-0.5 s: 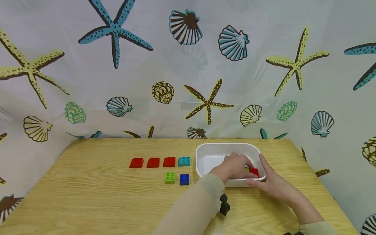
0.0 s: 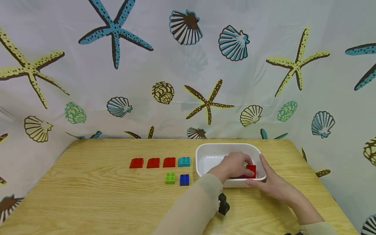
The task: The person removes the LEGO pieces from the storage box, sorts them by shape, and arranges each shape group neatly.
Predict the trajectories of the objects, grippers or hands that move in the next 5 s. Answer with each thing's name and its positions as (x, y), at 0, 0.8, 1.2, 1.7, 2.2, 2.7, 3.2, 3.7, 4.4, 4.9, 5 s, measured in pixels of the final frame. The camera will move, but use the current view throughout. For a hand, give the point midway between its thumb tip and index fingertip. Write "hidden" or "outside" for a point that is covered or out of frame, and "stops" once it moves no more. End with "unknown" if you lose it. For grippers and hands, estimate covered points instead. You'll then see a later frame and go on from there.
red curved LEGO brick: (251, 171) (248, 164) (243, 158) (232, 154) (226, 152) (216, 149) (193, 145) (174, 149) (145, 149) (131, 151) (128, 152)
left hand: (236, 166) (235, 160) (230, 151) (219, 148) (214, 146) (206, 143) (187, 140) (168, 144) (141, 145) (128, 147) (126, 147)

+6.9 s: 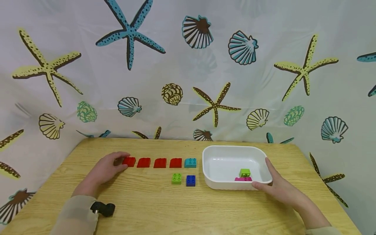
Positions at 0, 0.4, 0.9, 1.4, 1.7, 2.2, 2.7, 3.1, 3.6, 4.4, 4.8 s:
lime green square LEGO brick: (245, 173) (245, 173) (245, 173) (245, 173) (245, 173) (245, 173) (245, 173) (245, 173) (245, 172) (241, 165) (241, 166)
left hand: (126, 156) (127, 149) (145, 138) (181, 140) (200, 145) (223, 159) (234, 168) (235, 173) (233, 173) (228, 159) (227, 160)

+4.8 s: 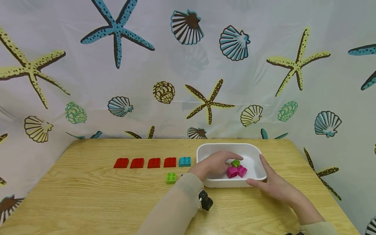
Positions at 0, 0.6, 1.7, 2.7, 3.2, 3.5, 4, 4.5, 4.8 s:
lime green square LEGO brick: (236, 163) (235, 163) (231, 156) (192, 156) (169, 159) (162, 162) (155, 171) (154, 176) (154, 176)
left hand: (222, 158) (223, 159) (218, 151) (182, 153) (160, 155) (153, 158) (147, 166) (146, 171) (146, 172)

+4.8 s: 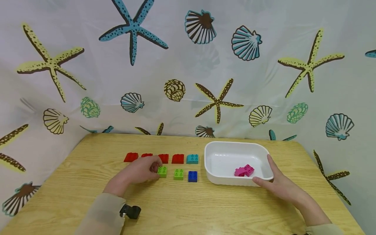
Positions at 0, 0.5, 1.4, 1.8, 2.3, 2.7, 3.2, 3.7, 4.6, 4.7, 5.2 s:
left hand: (154, 167) (155, 168) (174, 151) (199, 148) (220, 149) (228, 152) (229, 157) (228, 161) (228, 166) stops

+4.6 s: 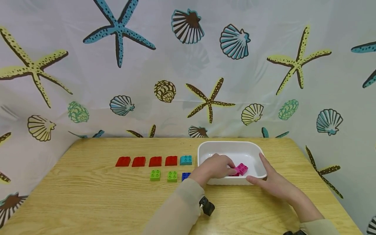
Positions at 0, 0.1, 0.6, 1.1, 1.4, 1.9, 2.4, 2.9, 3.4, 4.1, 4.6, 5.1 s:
pink square LEGO brick: (234, 172) (234, 172) (234, 171) (232, 168) (232, 162) (228, 155) (215, 154) (197, 155) (174, 155) (156, 162) (144, 170) (139, 176)
left hand: (221, 166) (221, 166) (220, 165) (220, 163) (220, 159) (216, 153) (203, 151) (187, 153) (168, 152) (151, 157) (142, 165) (136, 171)

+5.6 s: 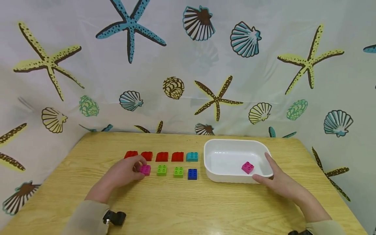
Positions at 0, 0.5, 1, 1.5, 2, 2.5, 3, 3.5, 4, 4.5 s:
left hand: (141, 166) (140, 166) (140, 166) (140, 162) (154, 149) (176, 143) (200, 143) (218, 148) (229, 151) (234, 154)

